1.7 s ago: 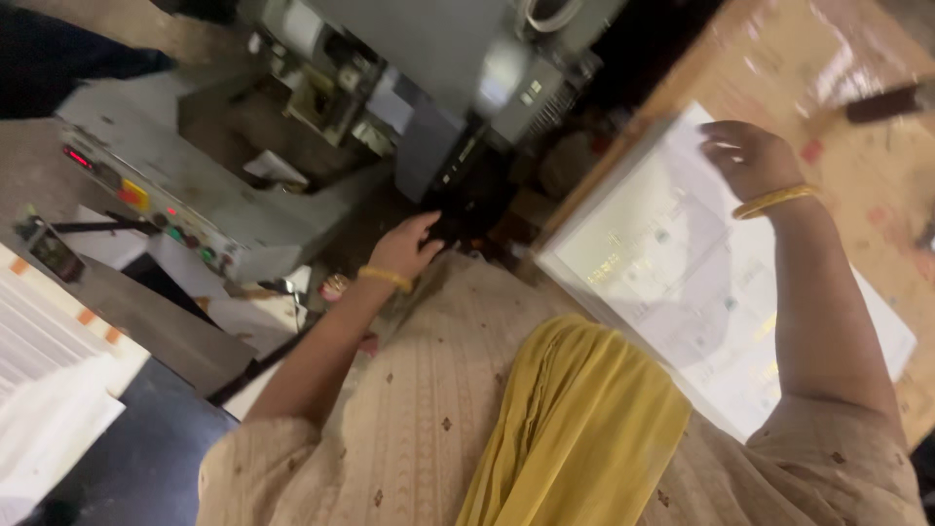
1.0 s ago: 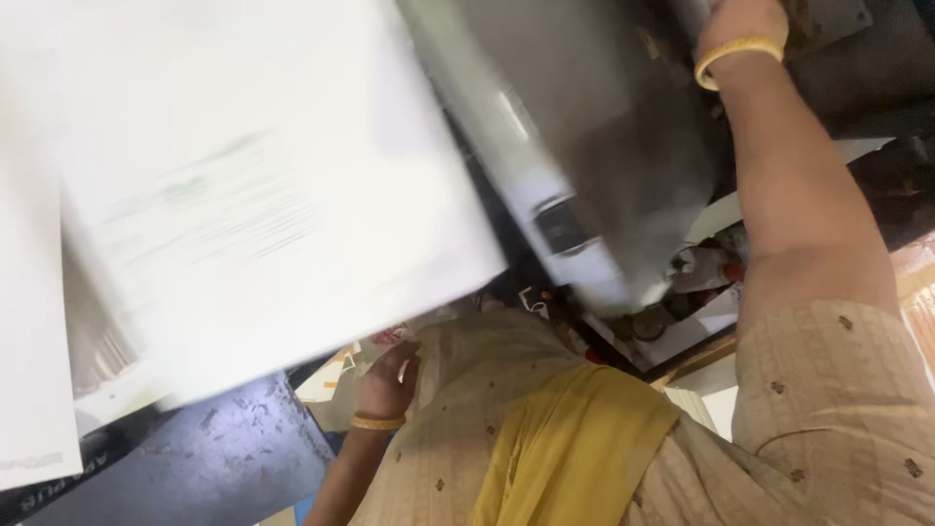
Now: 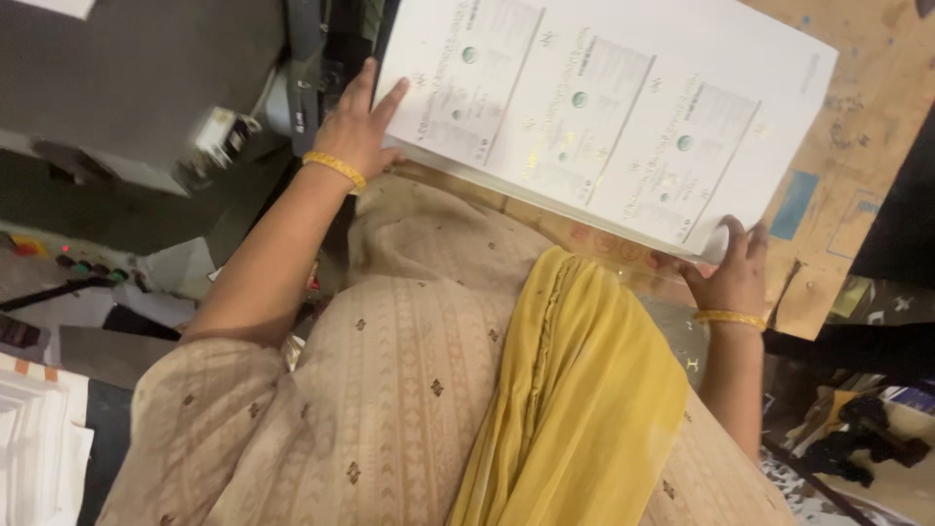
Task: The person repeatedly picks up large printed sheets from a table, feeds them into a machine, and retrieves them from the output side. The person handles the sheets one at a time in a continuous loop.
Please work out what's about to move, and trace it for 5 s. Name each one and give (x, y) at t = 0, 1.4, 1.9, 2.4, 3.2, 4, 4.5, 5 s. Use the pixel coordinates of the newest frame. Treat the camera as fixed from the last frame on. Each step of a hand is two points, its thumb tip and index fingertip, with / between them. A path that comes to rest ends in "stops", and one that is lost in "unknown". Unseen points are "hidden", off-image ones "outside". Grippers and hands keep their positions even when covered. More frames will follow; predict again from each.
large white printed sheet: (599, 110) outside outside hidden hidden hidden hidden hidden
large white printed sheet: hidden hidden outside outside outside (734, 95) stops
left hand: (399, 145)/(405, 78) (280, 263)/(277, 249) (200, 134)/(183, 91) (377, 9)/outside (409, 68)/(416, 2) (339, 228)/(334, 221) (335, 109)/(322, 60) outside

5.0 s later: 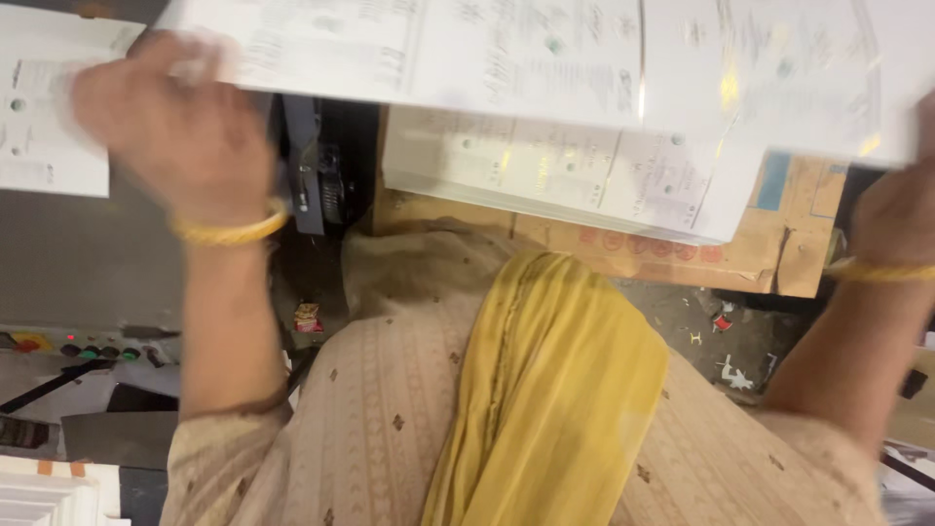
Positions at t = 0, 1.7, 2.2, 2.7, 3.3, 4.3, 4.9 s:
large white printed sheet: (555, 61) (445, 17) (445, 17) hidden hidden hidden hidden
large white printed sheet: (44, 110) hidden outside (576, 29) (555, 69) (550, 44) (550, 44)
large white printed sheet: hidden hidden (35, 48) (35, 48) hidden outside outside
left hand: (215, 79)/(208, 69) (253, 275)/(249, 266) (96, 127)/outside (377, 108)/(390, 66) (381, 134)/(382, 94) (280, 249)/(271, 234) (129, 122)/(33, 73)

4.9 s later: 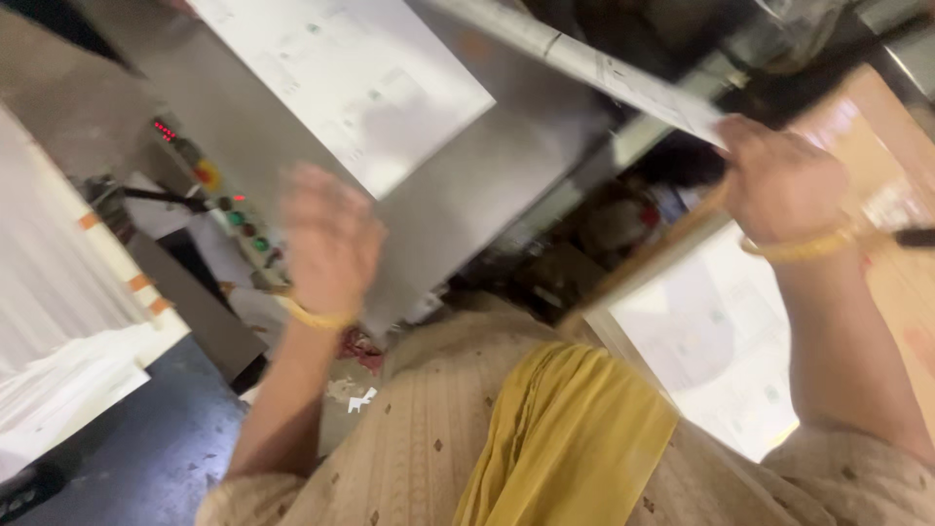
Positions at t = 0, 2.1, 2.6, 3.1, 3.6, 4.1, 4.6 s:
large white printed sheet: (577, 61) (761, 279) (761, 279) hidden hidden hidden hidden
large white printed sheet: (343, 73) hidden (653, 23) (794, 269) (832, 290) stops
left hand: (380, 220)/(359, 184) (425, 308)/(425, 295) (467, 144)/(436, 103) (607, 222)/(638, 210) (597, 233)/(615, 215) (575, 216)/(586, 196) (526, 250)/(529, 233)

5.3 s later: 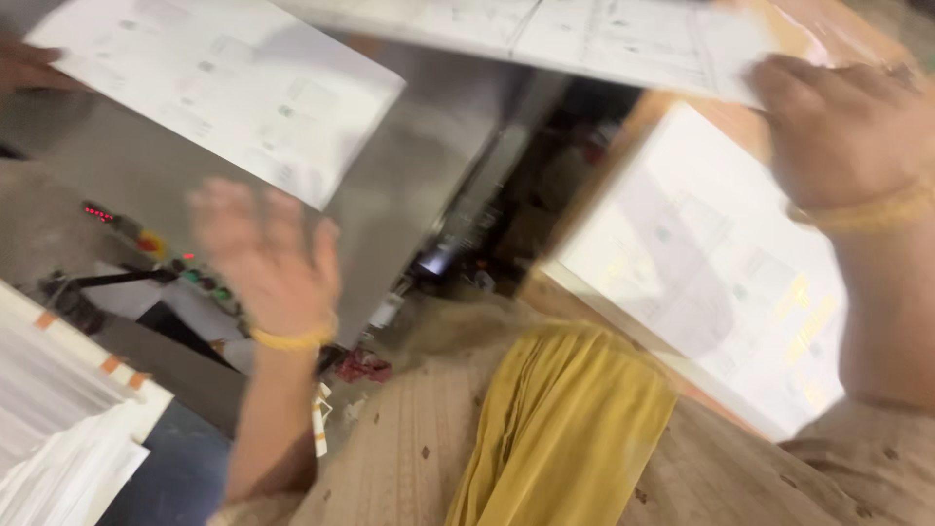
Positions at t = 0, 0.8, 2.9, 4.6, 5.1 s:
large white printed sheet: (555, 29) (704, 262) (851, 305) hidden hidden
large white printed sheet: (226, 88) hidden (903, 189) (853, 272) (853, 272)
large white printed sheet: hidden hidden (472, 123) hidden outside
left hand: (314, 222)/(264, 197) (525, 249)/(545, 217) (637, 189)/(645, 165) (535, 271)/(533, 257) (573, 230)/(581, 203)
right hand: (793, 113)/(781, 101) (751, 394)/(790, 389) outside unknown

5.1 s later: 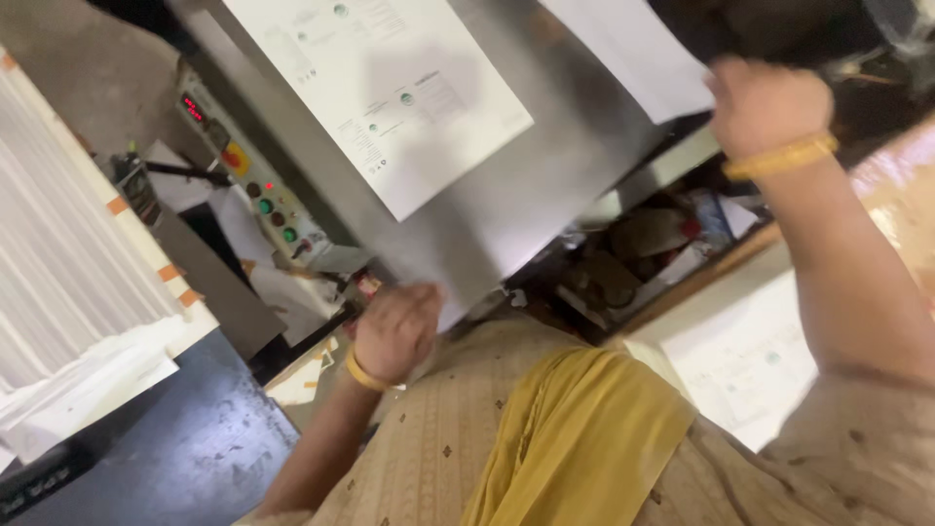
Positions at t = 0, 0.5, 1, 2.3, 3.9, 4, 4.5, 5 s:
large white printed sheet: (636, 51) (846, 422) (784, 379) (745, 335) hidden hidden hidden hidden
left hand: (425, 304)/(435, 283) (581, 282)/(619, 272) (583, 291)/(611, 264) (440, 299)/(441, 287) (595, 234)/(625, 193) (581, 209)/(598, 171) (451, 218)/(451, 203) (457, 251)/(462, 235)
right hand: (717, 77)/(726, 85) outside/(920, 525) (763, 486)/(809, 498) outside (883, 413)/(924, 417) (917, 376)/outside unknown

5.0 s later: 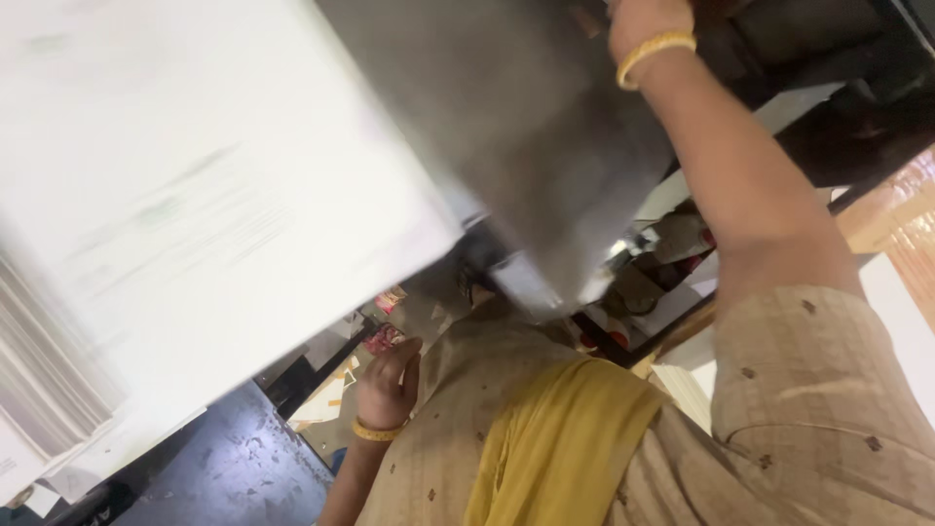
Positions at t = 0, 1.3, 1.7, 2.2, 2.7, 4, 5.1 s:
large white printed sheet: hidden (714, 314) (766, 354) (766, 354) (766, 354) hidden hidden
large white printed sheet: (205, 183) hidden hidden hidden hidden (788, 320) (753, 357)
left hand: (412, 357)/(414, 344) (573, 275)/(601, 241) (567, 290)/(590, 260) (460, 314)/(461, 299) (481, 351)/(480, 340) (586, 297)/(600, 266) (419, 332)/(420, 321)
right hand: (626, 14)/(629, 11) (766, 451)/(804, 452) (830, 414)/(878, 408) unknown

